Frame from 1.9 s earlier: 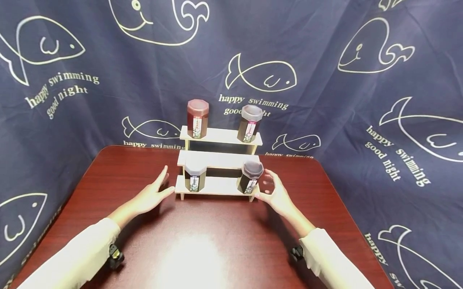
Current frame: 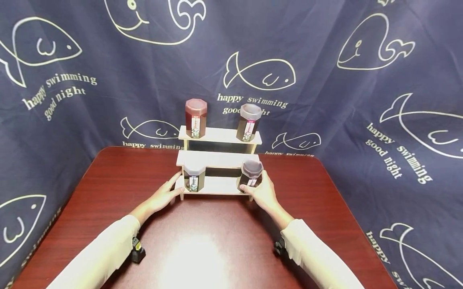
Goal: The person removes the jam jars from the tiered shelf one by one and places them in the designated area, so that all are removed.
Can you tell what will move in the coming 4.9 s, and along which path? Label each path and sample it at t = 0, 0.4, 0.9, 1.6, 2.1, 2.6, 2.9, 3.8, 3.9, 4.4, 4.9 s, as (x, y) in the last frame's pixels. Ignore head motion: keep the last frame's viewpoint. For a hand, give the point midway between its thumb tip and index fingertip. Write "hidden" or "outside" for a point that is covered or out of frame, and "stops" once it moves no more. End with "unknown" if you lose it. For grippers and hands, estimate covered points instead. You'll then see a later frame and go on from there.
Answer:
dark jam jar with dark purple lid: (250, 176) (250, 177) (254, 172) (272, 173) (276, 168) (272, 166) stops
right hand: (252, 179) (252, 179) (257, 175) (275, 177) (279, 171) (276, 168) (274, 168) (279, 166) (284, 163) (267, 170) (224, 185)

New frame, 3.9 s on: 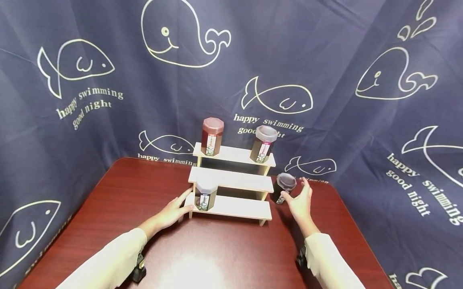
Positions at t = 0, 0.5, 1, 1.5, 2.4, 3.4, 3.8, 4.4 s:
dark jam jar with white lid: (205, 196) (205, 196) (205, 196) (205, 196) (206, 195) (208, 191) (219, 190) (248, 195)
right hand: (298, 186) (281, 192) (235, 204) (218, 204) (209, 195) (210, 191) (219, 191) (248, 196)

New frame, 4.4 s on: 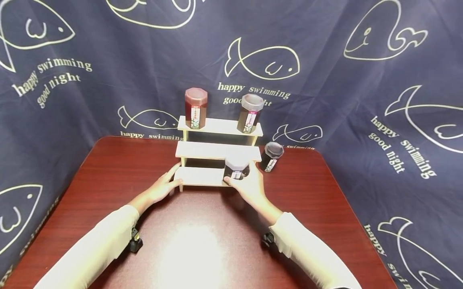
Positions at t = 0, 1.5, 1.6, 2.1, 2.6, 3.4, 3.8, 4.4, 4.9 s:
dark jam jar with white lid: (236, 169) (294, 163) (296, 164) (298, 162) stops
right hand: (236, 170) (297, 167) (299, 167) (301, 164) (300, 162) (300, 161) (314, 146) (286, 128) (266, 116)

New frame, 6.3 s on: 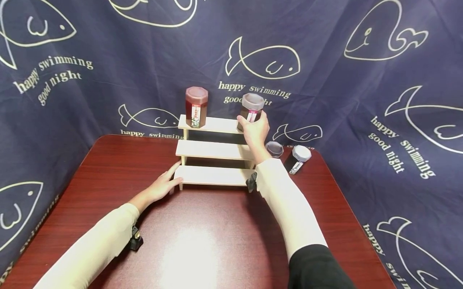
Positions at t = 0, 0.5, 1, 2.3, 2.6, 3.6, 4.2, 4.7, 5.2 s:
jam jar with gray lid and pink label: (250, 112) (254, 111) (271, 124) (278, 180) (274, 188) stops
right hand: (253, 112) (255, 112) (271, 126) (283, 179) (281, 186) (285, 175) (262, 141) (237, 125) (220, 114)

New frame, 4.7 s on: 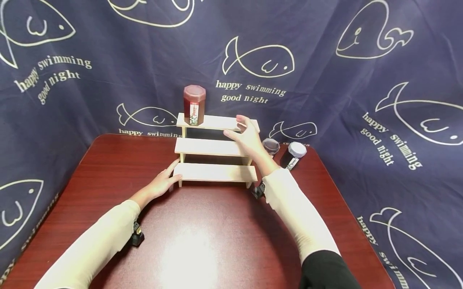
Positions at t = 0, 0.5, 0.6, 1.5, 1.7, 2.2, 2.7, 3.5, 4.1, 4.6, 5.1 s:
red jam jar: (194, 105) (194, 105) (194, 105) (194, 105) (194, 104) (196, 105) (211, 108) (269, 141) (302, 157) (307, 173) (306, 181)
right hand: (235, 123) (218, 112) (215, 111) (197, 104) (197, 103) (199, 103) (213, 107) (272, 140) (305, 155) (310, 174) (310, 183)

